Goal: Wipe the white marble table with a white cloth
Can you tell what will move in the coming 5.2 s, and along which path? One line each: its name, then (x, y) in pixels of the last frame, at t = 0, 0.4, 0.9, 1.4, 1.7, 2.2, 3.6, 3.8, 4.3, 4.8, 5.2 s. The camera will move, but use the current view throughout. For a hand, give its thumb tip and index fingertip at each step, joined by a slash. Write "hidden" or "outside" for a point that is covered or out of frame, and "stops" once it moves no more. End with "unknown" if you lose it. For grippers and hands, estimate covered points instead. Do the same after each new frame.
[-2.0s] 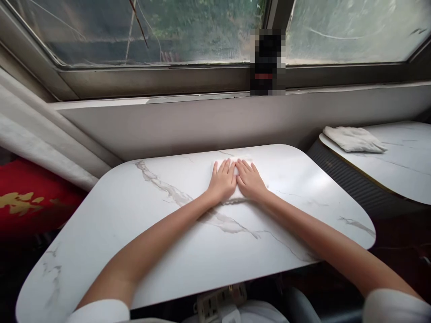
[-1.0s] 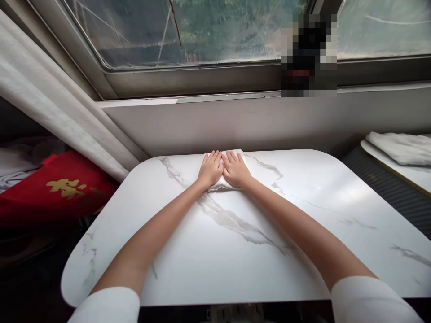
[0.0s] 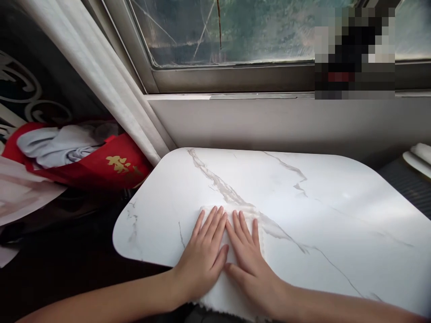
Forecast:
white cleaning cloth: (228, 260) (218, 195) (217, 161) (190, 199) (154, 233) (180, 170) (172, 206) (194, 172) (210, 159) (213, 227) (229, 230)
left hand: (225, 245)/(231, 216) (218, 185)/(218, 170) (214, 153)/(215, 145) (189, 188)/(196, 173) (152, 221)/(162, 199) (178, 161)/(183, 153) (173, 193)/(180, 179) (192, 162)/(196, 154) (207, 151)/(211, 145) (212, 215)/(217, 193) (227, 216)/(232, 194)
right hand: (228, 258)/(225, 218) (220, 183)/(217, 171) (217, 152)/(216, 145) (190, 188)/(194, 174) (149, 228)/(156, 203) (180, 161)/(183, 151) (174, 195)/(177, 179) (194, 162)/(196, 153) (210, 151)/(212, 143) (214, 219)/(211, 195) (230, 215)/(225, 194)

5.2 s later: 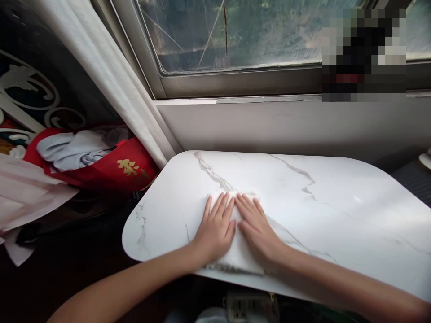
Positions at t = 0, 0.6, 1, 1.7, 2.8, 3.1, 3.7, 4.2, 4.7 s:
white cleaning cloth: (236, 234) (247, 164) (250, 173) (277, 238) (302, 201) (349, 272) (322, 180) (331, 182) outside
left hand: (235, 220)/(239, 198) (246, 156)/(247, 149) (248, 165)/(248, 156) (278, 225)/(279, 204) (303, 190)/(301, 176) (351, 263)/(346, 231) (320, 170)/(316, 159) (328, 173)/(322, 161) outside
right hand: (237, 219)/(232, 198) (251, 155)/(248, 148) (253, 166)/(250, 156) (278, 224)/(274, 200) (306, 191)/(302, 176) (350, 264)/(353, 232) (324, 169)/(317, 158) (332, 173)/(323, 161) outside

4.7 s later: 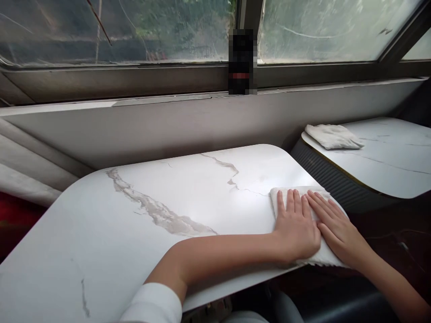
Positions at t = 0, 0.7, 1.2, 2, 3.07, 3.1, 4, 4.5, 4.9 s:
white cleaning cloth: (312, 226) (271, 157) (291, 176) (293, 227) (247, 182) (247, 187) (213, 174) (210, 170) (202, 249)
left hand: (319, 222)/(305, 197) (270, 151)/(266, 143) (290, 171)/(282, 158) (296, 223)/(288, 199) (245, 176)/(242, 163) (246, 181)/(243, 167) (209, 163)/(209, 154) (205, 161)/(205, 152) (202, 236)/(206, 210)
right hand: (318, 220)/(308, 196) (273, 149)/(265, 142) (292, 169)/(282, 159) (296, 217)/(286, 196) (248, 175)/(243, 163) (249, 180)/(243, 166) (212, 167)/(211, 155) (210, 165)/(207, 154) (206, 239)/(198, 212)

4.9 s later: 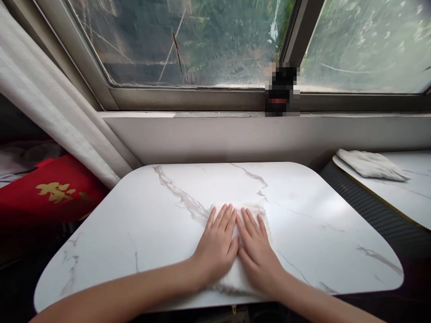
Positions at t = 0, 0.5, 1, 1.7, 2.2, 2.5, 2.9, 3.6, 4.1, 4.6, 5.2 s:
white cleaning cloth: (238, 249) (214, 224) (208, 178) (184, 260) (164, 220) (166, 186) (162, 183) (83, 281) (139, 190) (137, 195) (114, 294)
left hand: (237, 238)/(241, 214) (209, 211)/(212, 193) (206, 169)/(209, 162) (181, 246)/(192, 221) (162, 209)/(170, 191) (165, 177)/(172, 169) (162, 175)/(169, 167) (77, 260)/(97, 232) (139, 179)/(147, 171) (135, 186)/(143, 176) (110, 276)/(123, 243)
right hand: (241, 241)/(235, 214) (215, 213)/(211, 193) (209, 171)/(210, 161) (185, 274)/(186, 223) (163, 206)/(170, 188) (166, 178)/(172, 166) (162, 175)/(170, 165) (54, 292)/(83, 236) (137, 180)/(143, 169) (135, 185)/(140, 173) (102, 293)/(116, 243)

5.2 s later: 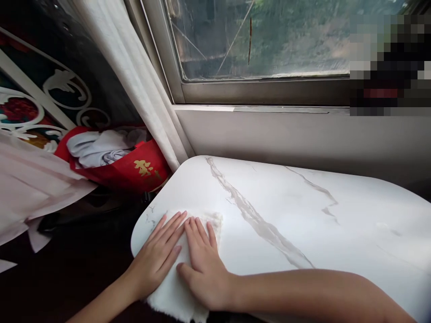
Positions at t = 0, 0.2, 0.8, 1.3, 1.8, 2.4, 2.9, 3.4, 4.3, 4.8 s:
white cleaning cloth: (183, 265) (196, 227) (230, 171) (239, 233) (273, 278) (274, 176) (282, 195) (343, 315) (328, 187) (362, 234)
left hand: (178, 247)/(189, 222) (196, 214)/(203, 194) (229, 164)/(233, 157) (237, 220)/(244, 200) (263, 260)/(273, 232) (274, 167)/(274, 160) (281, 184)/(282, 173) (332, 302)/(336, 264) (331, 180)/(327, 168) (363, 222)/(350, 199)
right hand: (177, 261)/(184, 220) (197, 211)/(198, 192) (232, 163)/(235, 155) (241, 222)/(239, 200) (270, 262)/(268, 225) (278, 168)/(276, 159) (286, 185)/(283, 173) (339, 309)/(346, 268) (333, 179)/(327, 169) (365, 221)/(351, 200)

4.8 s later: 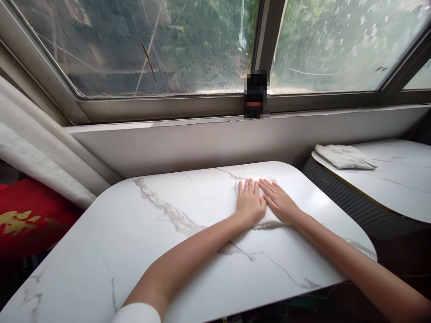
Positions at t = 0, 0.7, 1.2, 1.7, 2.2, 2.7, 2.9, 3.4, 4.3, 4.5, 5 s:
white cleaning cloth: (265, 205) (301, 208) (283, 174) (306, 203) (314, 255) (262, 185) (253, 175) (256, 188) (219, 222) (208, 189) (205, 179)
left hand: (263, 197)/(256, 182) (301, 199)/(291, 183) (283, 168)/(276, 160) (307, 196)/(298, 181) (317, 244)/(307, 219) (259, 173)/(258, 169) (251, 166)/(249, 162) (254, 177)/(251, 169) (215, 209)/(214, 191) (205, 180)/(206, 171) (202, 170)/(203, 164)
right hand: (264, 195)/(256, 183) (302, 195)/(290, 183) (285, 168)/(276, 161) (309, 194)/(298, 183) (316, 245)/(308, 219) (262, 175)/(257, 169) (254, 167)/(249, 162) (257, 178)/(251, 171) (219, 211)/(215, 194) (209, 183)/(208, 172) (206, 173)/(205, 165)

